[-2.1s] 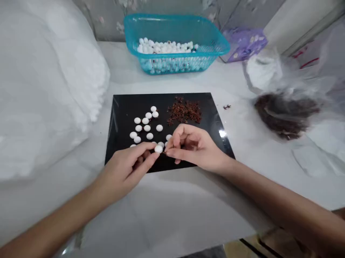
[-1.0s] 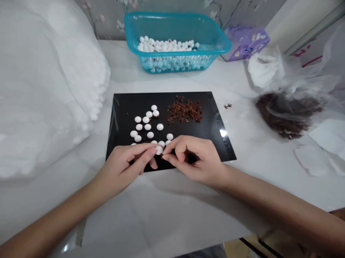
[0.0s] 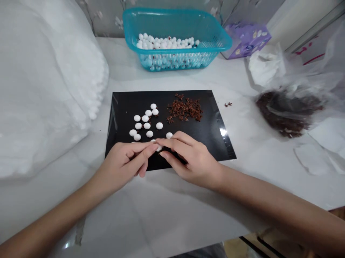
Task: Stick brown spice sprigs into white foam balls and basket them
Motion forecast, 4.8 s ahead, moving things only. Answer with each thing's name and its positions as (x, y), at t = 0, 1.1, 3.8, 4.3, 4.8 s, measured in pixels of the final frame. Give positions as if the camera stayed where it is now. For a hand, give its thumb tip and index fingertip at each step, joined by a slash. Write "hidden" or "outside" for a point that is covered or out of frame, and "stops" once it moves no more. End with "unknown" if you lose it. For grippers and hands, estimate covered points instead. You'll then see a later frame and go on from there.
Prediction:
white foam ball: (159, 148) (160, 152) (127, 128) stops
brown spice sprig: hidden hidden hidden (183, 120) (172, 127)
left hand: (156, 149)/(143, 173) (157, 153)/(156, 166) unknown
right hand: (165, 154)/(156, 144) (165, 157)/(159, 152) (188, 123)/(185, 119) (188, 123)/(185, 119) (177, 129)/(176, 126)

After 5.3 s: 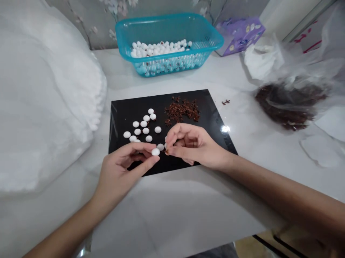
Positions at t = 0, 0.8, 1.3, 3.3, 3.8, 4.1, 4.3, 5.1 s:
white foam ball: (156, 152) (158, 156) (158, 158) (132, 145) stops
white foam ball: hidden hidden hidden hidden hidden hidden (124, 145) (159, 160)
brown spice sprig: (167, 153) (163, 157) (163, 159) (133, 142) stops
brown spice sprig: hidden hidden hidden hidden hidden hidden (180, 123) (162, 154)
right hand: (170, 152)/(169, 146) (167, 163)/(173, 153) (168, 166)/(173, 154) (187, 122)/(186, 124) (187, 122)/(186, 124) (187, 121)/(186, 124) (186, 123)/(185, 126) (170, 153)/(166, 156)

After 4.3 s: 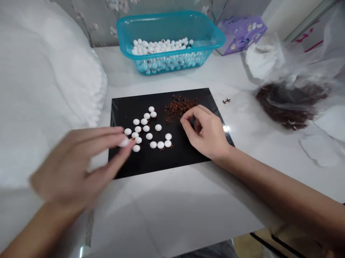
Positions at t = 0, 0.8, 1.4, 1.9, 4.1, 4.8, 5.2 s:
white foam ball: (124, 142) (159, 158) (159, 158) (159, 157) (127, 137) stops
white foam ball: hidden hidden hidden hidden hidden (106, 142) (155, 153)
brown spice sprig: (181, 120) (162, 151) (161, 152) hidden hidden hidden hidden
brown spice sprig: hidden hidden hidden hidden (180, 120) (170, 132) (161, 156)
left hand: (131, 152)/(132, 139) (161, 163)/(160, 156) stops
right hand: (186, 121)/(185, 124) (170, 150)/(166, 153) (169, 162)/(164, 157) (167, 159)/(163, 156) (185, 121)/(183, 123) (174, 131)/(175, 134) (163, 157)/(167, 158)

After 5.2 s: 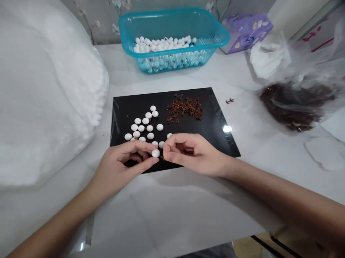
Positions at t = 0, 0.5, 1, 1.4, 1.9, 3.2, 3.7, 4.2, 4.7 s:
white foam ball: (156, 153) (156, 158) (157, 159) (158, 161) (158, 163) (150, 149) stops
brown spice sprig: hidden hidden hidden hidden hidden hidden (188, 113) (185, 115) (182, 118)
left hand: (156, 160)/(156, 153) (156, 163)/(156, 157) (156, 164)/(156, 159) (156, 165)/(158, 161) (157, 165)/(161, 164) (136, 154)/(141, 138) unknown
right hand: (164, 157)/(168, 159) (163, 160)/(168, 162) (162, 161)/(168, 161) (162, 164)/(170, 162) (162, 169)/(170, 163) (190, 116)/(189, 113) (193, 115)/(189, 116) (191, 116)/(188, 116) (187, 119)/(185, 119)

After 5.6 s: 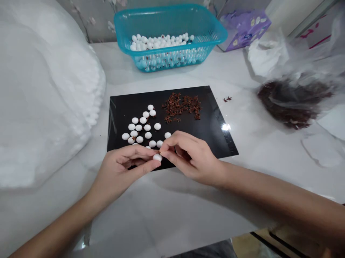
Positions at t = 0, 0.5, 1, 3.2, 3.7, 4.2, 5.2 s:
white foam ball: (157, 158) (156, 157) (155, 157) (121, 125) stops
white foam ball: hidden hidden hidden hidden hidden (129, 148) (154, 154)
brown spice sprig: hidden hidden hidden (179, 122) (178, 121) (167, 141) (159, 156)
right hand: (165, 156)/(165, 157) (165, 159)/(162, 157) (162, 165)/(162, 160) (183, 122)/(182, 124) (183, 121)/(183, 124) (171, 141)/(171, 143) (161, 158)/(164, 157)

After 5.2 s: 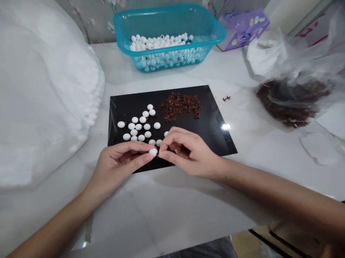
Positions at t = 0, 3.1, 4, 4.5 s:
white foam ball: (153, 153) (124, 127) stops
white foam ball: hidden (131, 138) (152, 151) (153, 156)
brown spice sprig: hidden (173, 123) (159, 152) (158, 157)
left hand: (152, 156)/(152, 150) (128, 145)/(125, 133) (152, 157)/(152, 150) (152, 161)/(151, 153)
right hand: (161, 156)/(163, 156) (176, 124)/(177, 127) (162, 153)/(165, 154) (160, 158)/(164, 159)

